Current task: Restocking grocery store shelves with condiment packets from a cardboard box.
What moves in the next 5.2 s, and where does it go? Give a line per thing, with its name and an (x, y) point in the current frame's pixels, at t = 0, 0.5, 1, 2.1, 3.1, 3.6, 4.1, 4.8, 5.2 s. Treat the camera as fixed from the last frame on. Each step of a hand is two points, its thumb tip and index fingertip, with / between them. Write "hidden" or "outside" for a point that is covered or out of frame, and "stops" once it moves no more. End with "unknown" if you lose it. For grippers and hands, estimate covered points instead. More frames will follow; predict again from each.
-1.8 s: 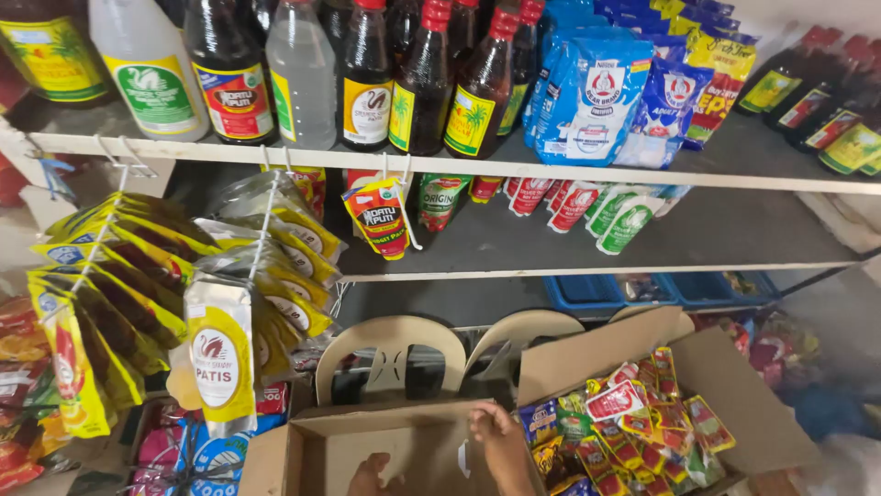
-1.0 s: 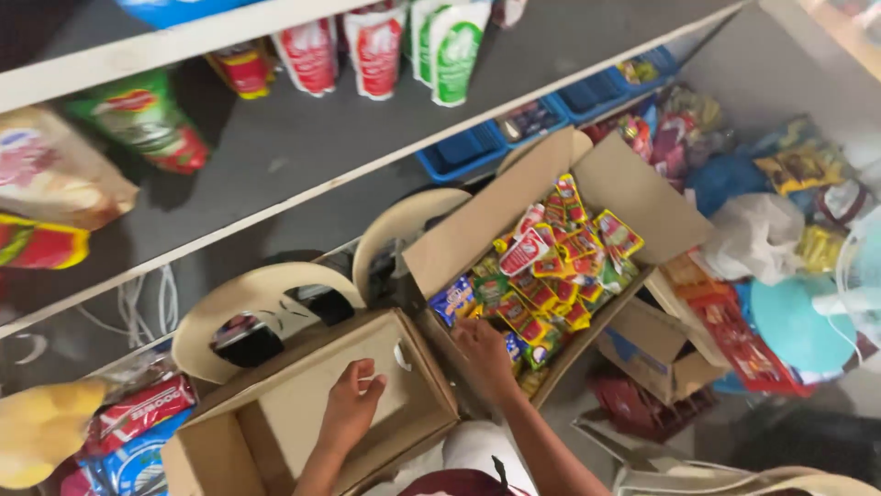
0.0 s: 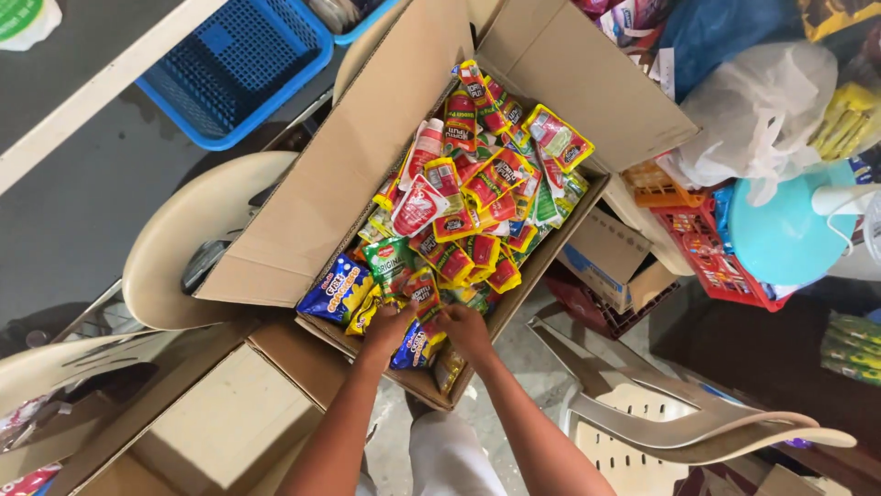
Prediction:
red and yellow Datu Puti soy sauce pouch: (421, 295) (403, 353) outside hidden hidden hidden hidden hidden hidden
left hand: (414, 307)/(399, 330) (414, 327)/(412, 318) (323, 391)/(327, 386) unknown
right hand: (437, 316)/(437, 318) (417, 332)/(416, 317) (363, 385)/(362, 368) unknown

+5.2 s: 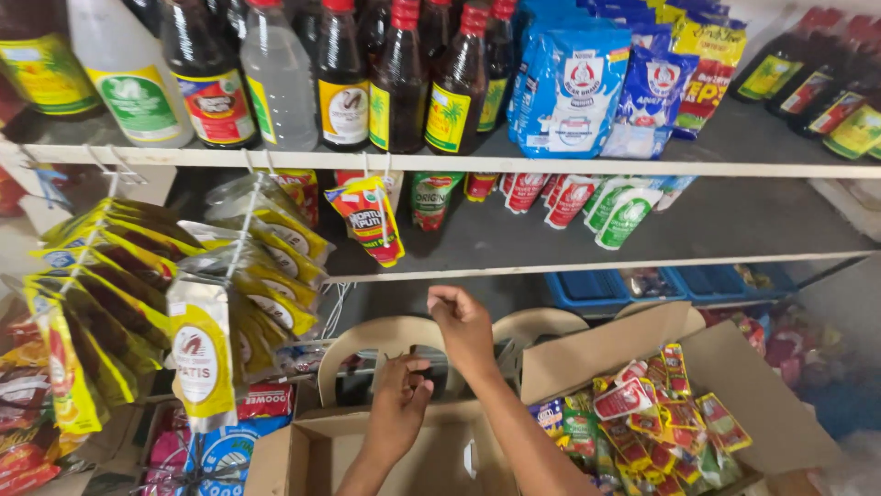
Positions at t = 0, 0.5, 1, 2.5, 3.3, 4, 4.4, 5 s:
red and yellow Datu Puti soy sauce pouch: hidden hidden (632, 469) (600, 482) (572, 454) (442, 404) (314, 405) (257, 363)
left hand: (427, 387)/(422, 362) (480, 455)/(480, 437) outside/(590, 494) outside (555, 458)/(560, 454) (425, 388)/(409, 370) (306, 373)/(308, 334) (254, 330)/(246, 279)
right hand: (432, 303)/(430, 294) (519, 423)/(518, 412) (606, 484)/(614, 483) (605, 492)/(602, 486) (576, 477)/(576, 466) (469, 386)/(477, 372) (370, 368)/(371, 333) (336, 316)/(331, 272)

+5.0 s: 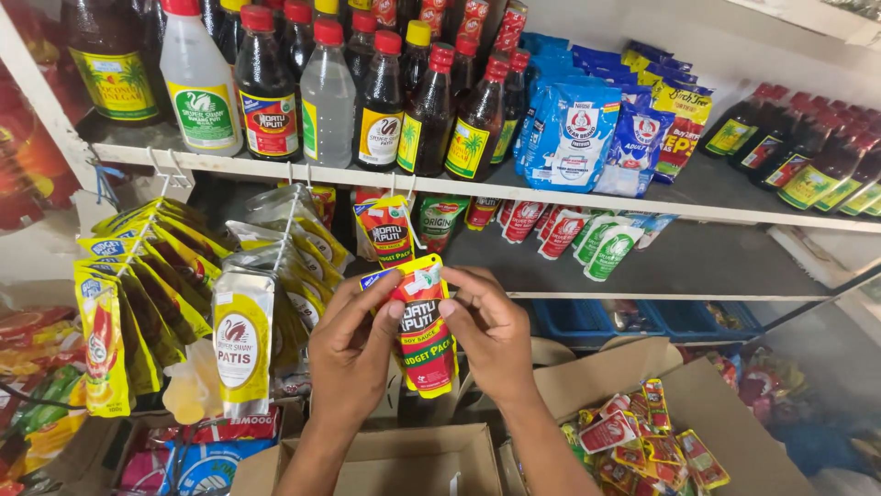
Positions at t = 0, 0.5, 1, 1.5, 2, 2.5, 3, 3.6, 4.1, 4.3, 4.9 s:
red and yellow Datu Puti soy sauce pouch: (420, 327) (420, 302) (415, 292) (410, 258) (404, 242) stops
left hand: (400, 308)/(397, 273) (401, 283)/(399, 253) (393, 278)/(397, 251) (399, 259)/(397, 226) (402, 267)/(393, 233) (440, 369)/(431, 340) (497, 456)/(496, 431) (581, 485)/(581, 463) outside outside outside
right hand: (444, 306)/(442, 274) (440, 283)/(438, 251) (435, 279)/(432, 257) (432, 260)/(429, 246) (437, 261)/(432, 246) (462, 346)/(456, 336) (514, 494)/(510, 483) outside outside outside outside

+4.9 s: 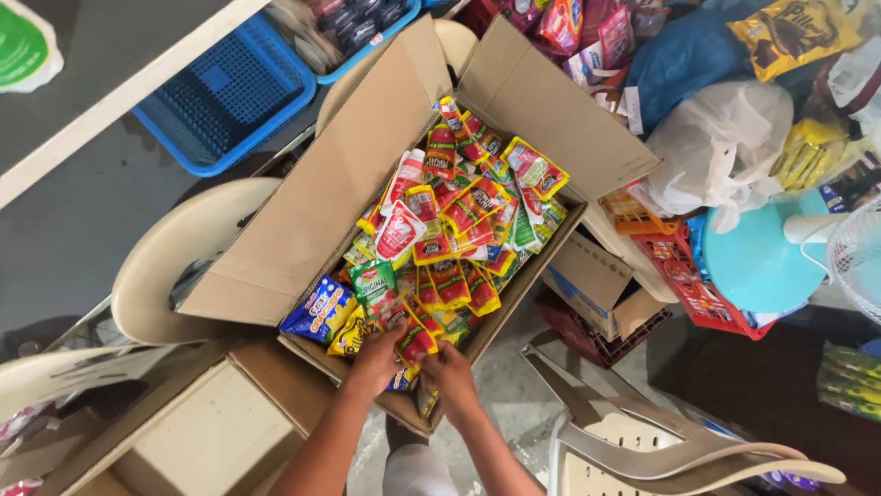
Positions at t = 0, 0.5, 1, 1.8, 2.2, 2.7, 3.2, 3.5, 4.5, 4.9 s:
red and yellow Datu Puti soy sauce pouch: (410, 333) (391, 353) (358, 402) outside outside hidden hidden hidden hidden hidden
left hand: (403, 324)/(409, 324) (394, 360)/(389, 337) (335, 427)/(344, 404) outside unknown
right hand: (421, 355)/(423, 351) (410, 366)/(416, 350) (363, 421)/(357, 409) outside outside unknown

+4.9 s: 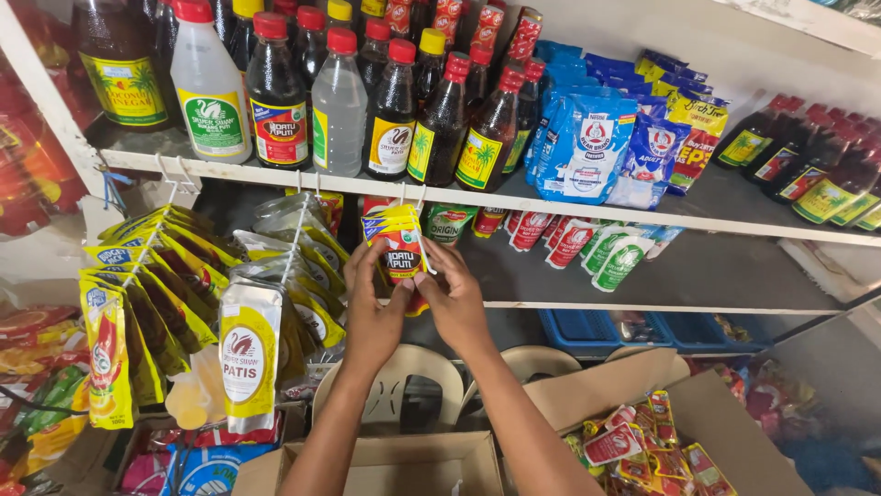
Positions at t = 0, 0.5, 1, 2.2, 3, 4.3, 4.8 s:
red and yellow Datu Puti soy sauce pouch: (588, 489) (588, 489) (588, 489) outside outside (487, 439) (439, 417)
left hand: (407, 284)/(381, 240) (422, 352)/(404, 314) (489, 487)/(484, 454) outside outside (474, 425)/(479, 420) (413, 396)/(390, 389)
right hand: (419, 279)/(423, 238) (431, 325)/(432, 292) outside/(507, 480) outside outside (504, 434)/(504, 433) (464, 398)/(470, 383)

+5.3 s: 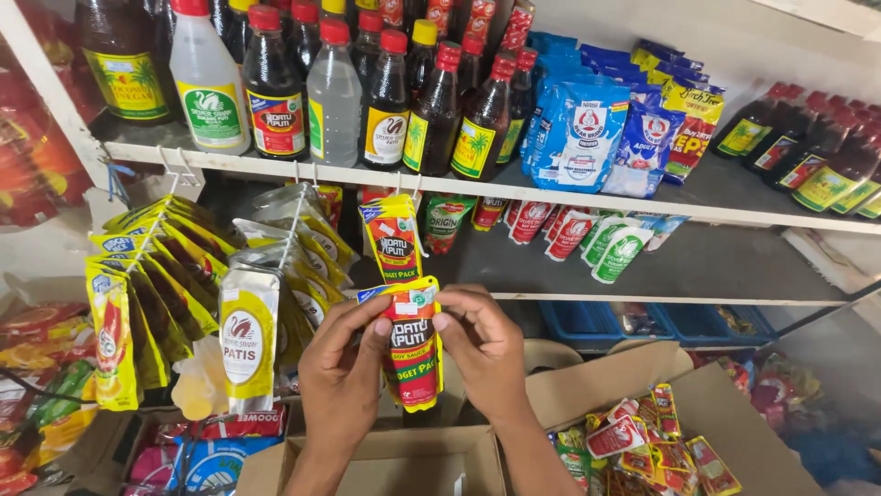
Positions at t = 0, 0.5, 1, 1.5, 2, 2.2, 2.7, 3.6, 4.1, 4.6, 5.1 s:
red and yellow Datu Puti soy sauce pouch: (409, 343) (412, 321) (407, 313) (403, 277) (396, 276) (385, 270) (385, 270) hidden hidden hidden hidden
red and yellow Datu Puti soy sauce pouch: (631, 489) (631, 489) (631, 489) (631, 489) (631, 489) (631, 489) (631, 489) (631, 489) outside outside outside
left hand: (385, 324)/(387, 301) (392, 303)/(394, 278) (388, 296)/(390, 274) (403, 284)/(393, 247) (405, 302)/(390, 272) (401, 321)/(383, 290) (442, 430)/(433, 402) outside outside outside outside
right hand: (439, 320)/(436, 301) (442, 300)/(441, 277) (433, 292)/(431, 273) (429, 280)/(429, 249) (422, 290)/(427, 257) (424, 309)/(430, 276) (495, 438)/(498, 417) outside outside outside outside

